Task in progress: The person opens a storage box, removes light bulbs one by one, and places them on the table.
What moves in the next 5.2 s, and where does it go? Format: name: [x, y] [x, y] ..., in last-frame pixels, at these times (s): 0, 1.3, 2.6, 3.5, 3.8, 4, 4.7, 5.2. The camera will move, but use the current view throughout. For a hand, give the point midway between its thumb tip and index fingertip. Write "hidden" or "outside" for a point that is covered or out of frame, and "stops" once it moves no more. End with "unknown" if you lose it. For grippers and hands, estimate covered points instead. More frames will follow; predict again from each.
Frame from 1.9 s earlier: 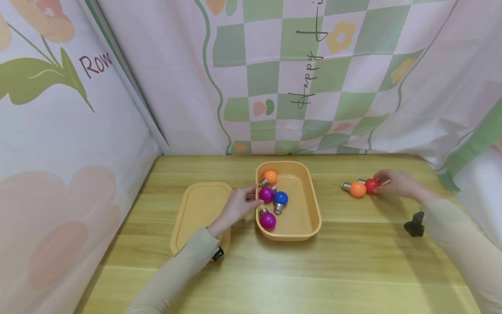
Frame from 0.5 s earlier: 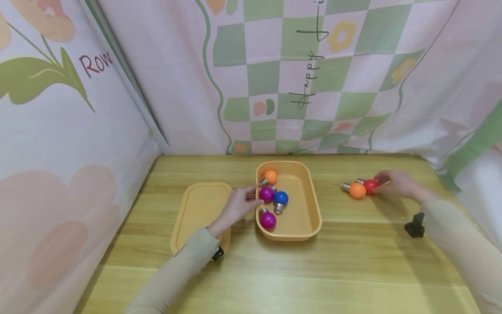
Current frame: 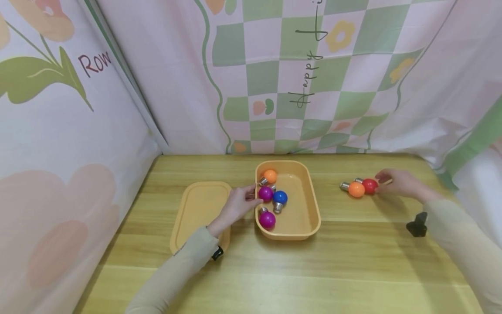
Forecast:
blue light bulb: [280, 200] [280, 200] [280, 200] [281, 204] [282, 206] [282, 206] [285, 207] [295, 200]
right hand: [386, 183] [357, 179] [297, 193] [292, 202] [293, 204] [293, 204] [297, 207] [307, 201]

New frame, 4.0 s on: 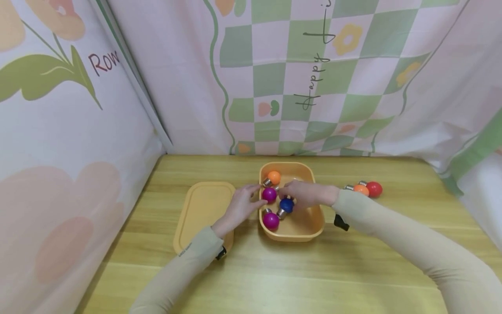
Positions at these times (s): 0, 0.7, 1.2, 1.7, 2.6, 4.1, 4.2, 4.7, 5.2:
blue light bulb: [286, 207] [289, 208] [300, 201] [315, 190] [361, 172] [398, 178] [398, 179] [396, 184] [392, 187]
right hand: [298, 205] [302, 209] [311, 202] [326, 192] [372, 173] [408, 179] [409, 179] [407, 184] [402, 186]

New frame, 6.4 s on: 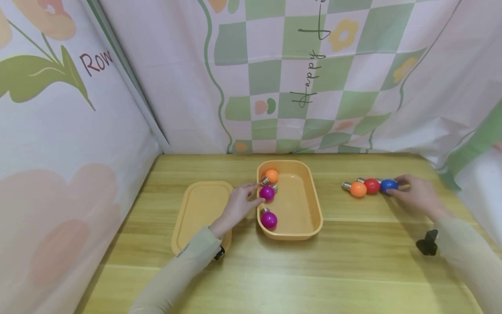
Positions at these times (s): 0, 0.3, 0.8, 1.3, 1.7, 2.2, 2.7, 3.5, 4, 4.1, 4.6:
right hand: [401, 185] [403, 185] [405, 181] [389, 178] [372, 178] [347, 184] [322, 187] [298, 173] [289, 169] [287, 168] [283, 171]

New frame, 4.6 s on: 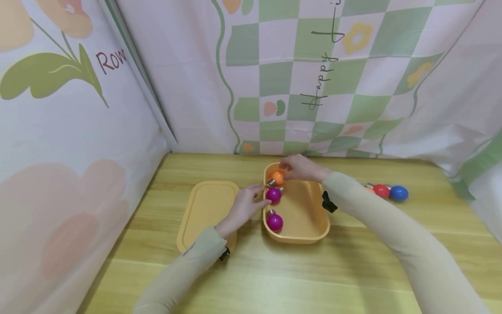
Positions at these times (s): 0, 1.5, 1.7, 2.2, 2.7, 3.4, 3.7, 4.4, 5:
orange light bulb: [277, 179] [279, 187] [282, 186] [296, 180] [312, 177] [346, 175] [364, 176] [397, 177] [420, 185]
right hand: [291, 173] [292, 186] [295, 186] [308, 181] [323, 178] [357, 176] [377, 177] [407, 178] [430, 184]

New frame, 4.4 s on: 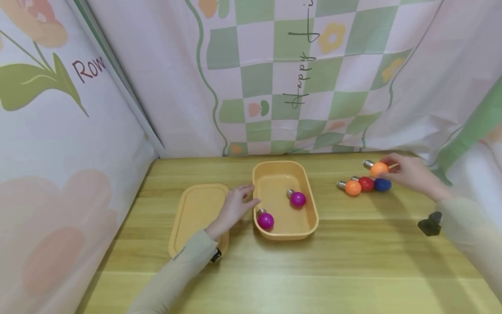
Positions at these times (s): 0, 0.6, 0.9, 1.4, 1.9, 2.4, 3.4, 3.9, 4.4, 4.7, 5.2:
orange light bulb: [378, 169] [400, 176] [401, 179] [401, 186] stops
right hand: [388, 169] [409, 174] [411, 178] [413, 183] [412, 184] [411, 184] [416, 182] [407, 175] [377, 177] [359, 181] [330, 186]

